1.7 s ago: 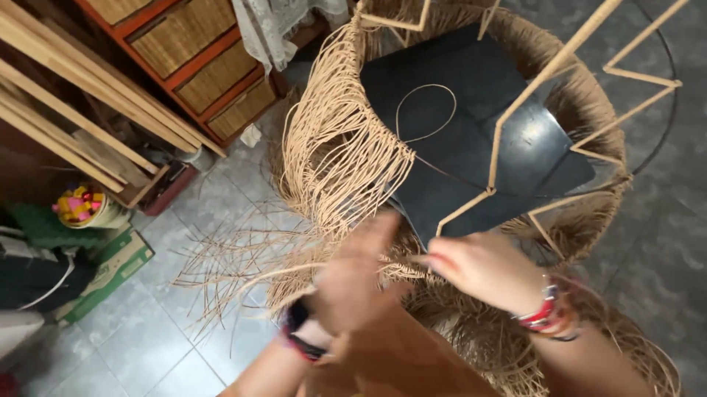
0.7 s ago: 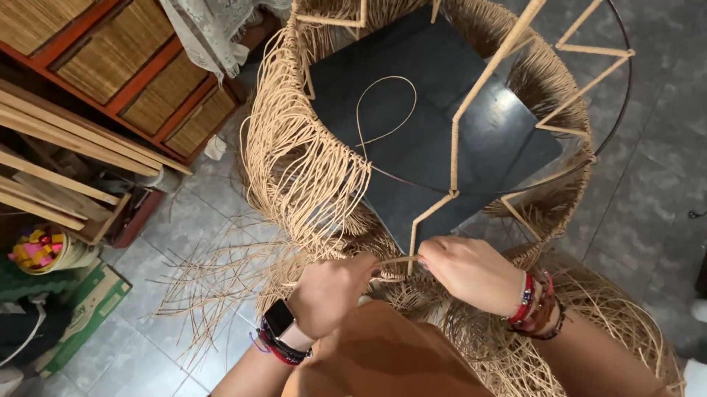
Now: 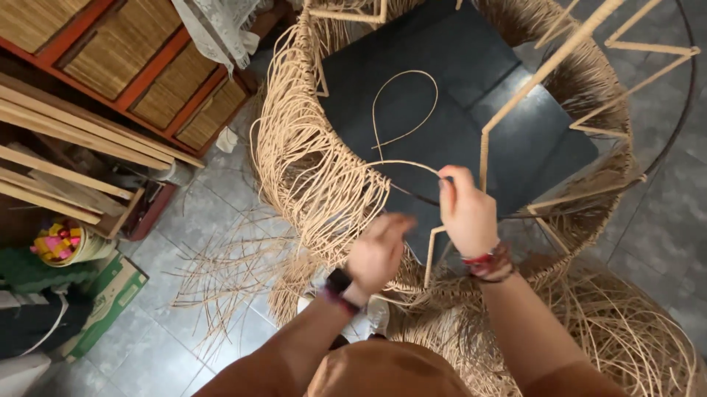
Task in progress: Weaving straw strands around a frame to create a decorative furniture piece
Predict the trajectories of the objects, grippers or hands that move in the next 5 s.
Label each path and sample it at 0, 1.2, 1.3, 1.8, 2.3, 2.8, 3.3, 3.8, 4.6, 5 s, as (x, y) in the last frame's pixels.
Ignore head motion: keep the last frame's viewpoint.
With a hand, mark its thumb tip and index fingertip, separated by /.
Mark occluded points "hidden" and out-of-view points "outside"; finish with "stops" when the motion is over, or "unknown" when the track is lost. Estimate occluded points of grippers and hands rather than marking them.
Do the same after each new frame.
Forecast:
long tan straw strand: (418, 165) (436, 220) (436, 225) (414, 221) (407, 223) (402, 221) (401, 220) (401, 219) (396, 219) (394, 216)
left hand: (404, 237)/(413, 221) (432, 205)/(426, 197) (430, 211)/(432, 195) (402, 264)/(398, 271) (420, 283)/(423, 288) (423, 265)/(426, 265) (418, 258)/(419, 276) (417, 277)/(416, 283) (407, 306)/(402, 315) (414, 263)/(415, 269)
right hand: (444, 185)/(440, 175) (442, 233)/(435, 224) (439, 237)/(433, 234) (418, 243)/(420, 240) (411, 233)/(411, 233) (410, 232)/(404, 228) (409, 231)/(403, 224) (407, 230)/(401, 224) (404, 228)/(398, 223) (402, 227)/(397, 221)

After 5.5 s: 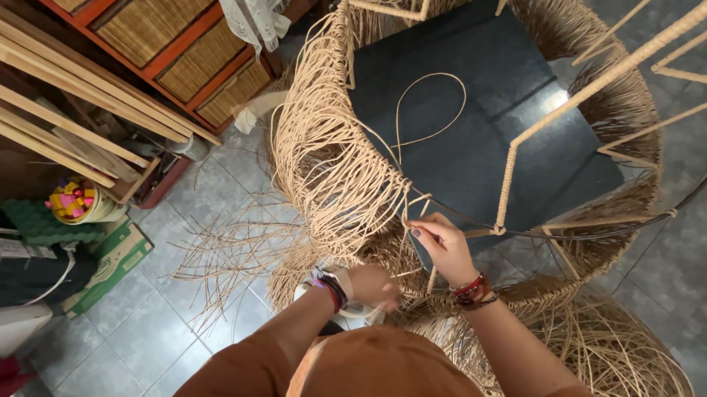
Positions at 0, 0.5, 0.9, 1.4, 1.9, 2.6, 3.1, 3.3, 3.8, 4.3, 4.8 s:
long tan straw strand: (405, 218) (404, 220) (404, 219) (401, 218) (401, 215) (430, 204) (426, 200) (423, 209) (419, 216) (382, 205) hidden
left hand: (394, 288)/(396, 291) (419, 284)/(417, 278) (401, 290)/(400, 293) (394, 274)/(382, 279) (401, 238)/(400, 219) (430, 168)/(429, 171) (430, 143)/(431, 147) (412, 187)/(412, 176) (411, 248)/(413, 244) (345, 251)/(344, 230) (458, 373)/(471, 373)
right hand: (414, 233)/(408, 225) (410, 232)/(405, 223) (410, 233)/(405, 225) (407, 231)/(402, 223) (408, 233)/(402, 228) (430, 237)/(421, 237) (420, 253)/(411, 255) (413, 267)/(402, 264) (431, 207)/(436, 203) (413, 189)/(416, 179) (468, 384)/(493, 363)

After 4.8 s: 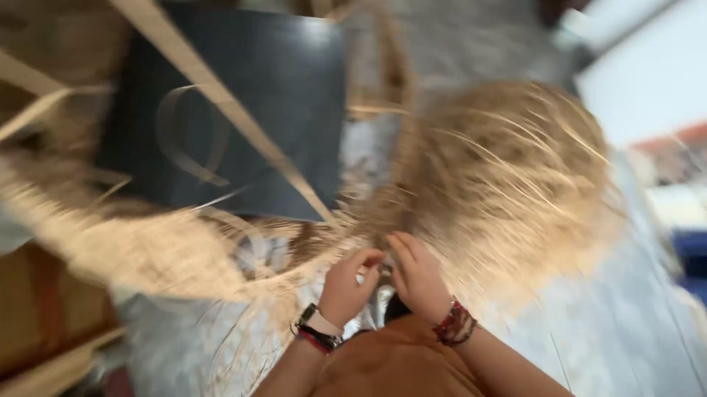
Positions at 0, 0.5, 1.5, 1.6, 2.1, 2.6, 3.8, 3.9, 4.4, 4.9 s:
long tan straw strand: hidden (570, 274) (700, 325) (700, 337) outside outside outside outside (693, 360) (701, 378)
left hand: (377, 270)/(385, 259) (579, 261)/(588, 252) (673, 266)/(698, 306) (675, 271)/(696, 290) outside outside outside outside (686, 376)/(674, 378) (692, 389)/(681, 394)
right hand: (393, 266)/(388, 236) (561, 280)/(565, 260) outside/(696, 359) outside (706, 332)/(680, 323) outside (699, 385)/(687, 384) outside outside/(704, 321) outside/(660, 323)

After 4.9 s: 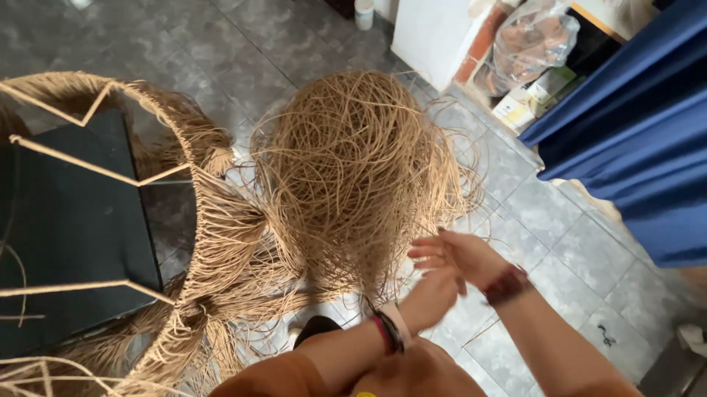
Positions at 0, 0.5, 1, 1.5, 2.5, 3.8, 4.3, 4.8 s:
long tan straw strand: (455, 276) (499, 270) (485, 244) (451, 266) (315, 299) (268, 318) outside outside
left hand: (454, 288)/(451, 297) (438, 227)/(442, 227) (444, 278)/(458, 275) (448, 288)/(454, 301) (267, 264)/(294, 267) (222, 378)/(226, 363) outside outside
right hand: (439, 232)/(413, 244) (497, 307)/(495, 321) (470, 267)/(460, 280) (450, 215)/(432, 220) (339, 308)/(347, 318) (316, 295)/(326, 287) outside outside

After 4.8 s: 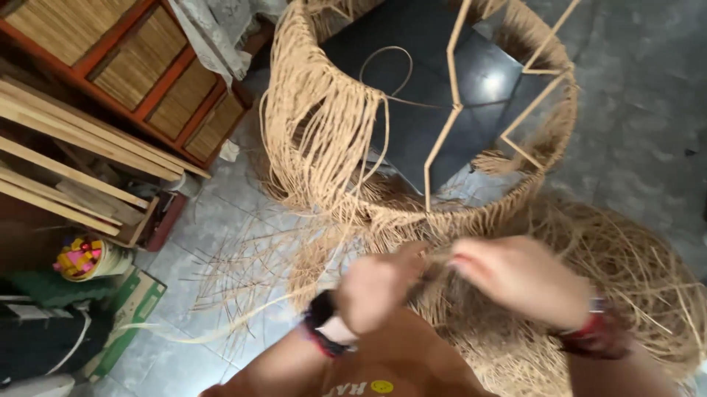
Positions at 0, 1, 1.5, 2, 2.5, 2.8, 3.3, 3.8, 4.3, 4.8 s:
long tan straw strand: (439, 258) (402, 164) (397, 141) (405, 132) (407, 138) (436, 125) (395, 96) (421, 122) (420, 115) (416, 118)
left hand: (407, 270)/(416, 240) (362, 194)/(367, 176) (341, 182)/(351, 169) (372, 145)/(376, 138) (365, 144)/(371, 142) (390, 121)/(385, 106) (409, 123)/(408, 98) (417, 145)/(420, 146) (424, 117)/(418, 111) (422, 132)/(418, 136)
right hand: (459, 268)/(459, 271) (433, 162)/(441, 165) (445, 126)/(448, 129) (447, 126)/(430, 130) (456, 133)/(446, 135) (463, 111)/(452, 114) (413, 105)/(413, 100) (425, 150)/(417, 146) (433, 133)/(428, 134) (425, 129)/(420, 130)

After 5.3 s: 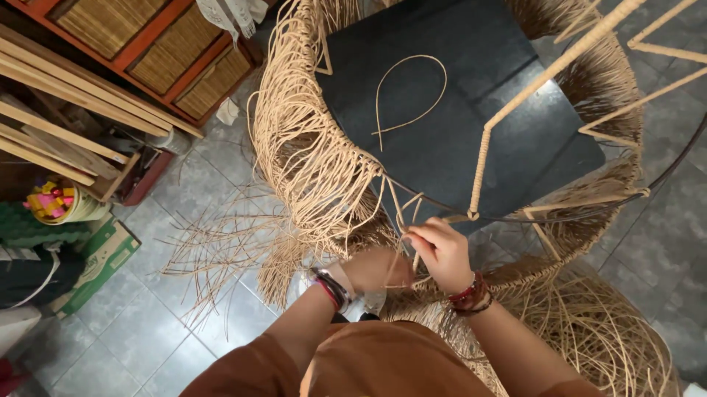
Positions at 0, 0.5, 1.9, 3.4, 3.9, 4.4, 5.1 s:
long tan straw strand: (402, 221) (398, 218) (395, 218) (390, 217) (391, 220) (404, 213) (412, 196)
left hand: (412, 262)/(410, 265) (406, 261)/(412, 266) (397, 276)/(392, 282) (390, 266)/(395, 271) (385, 274)/(384, 276) (402, 224)/(396, 219) (417, 146)/(410, 149)
right hand: (408, 233)/(405, 231) (403, 230)/(399, 228) (400, 231)/(395, 226) (397, 232)/(392, 226) (396, 232)/(392, 228) (403, 237)/(395, 228) (409, 249)/(402, 253)

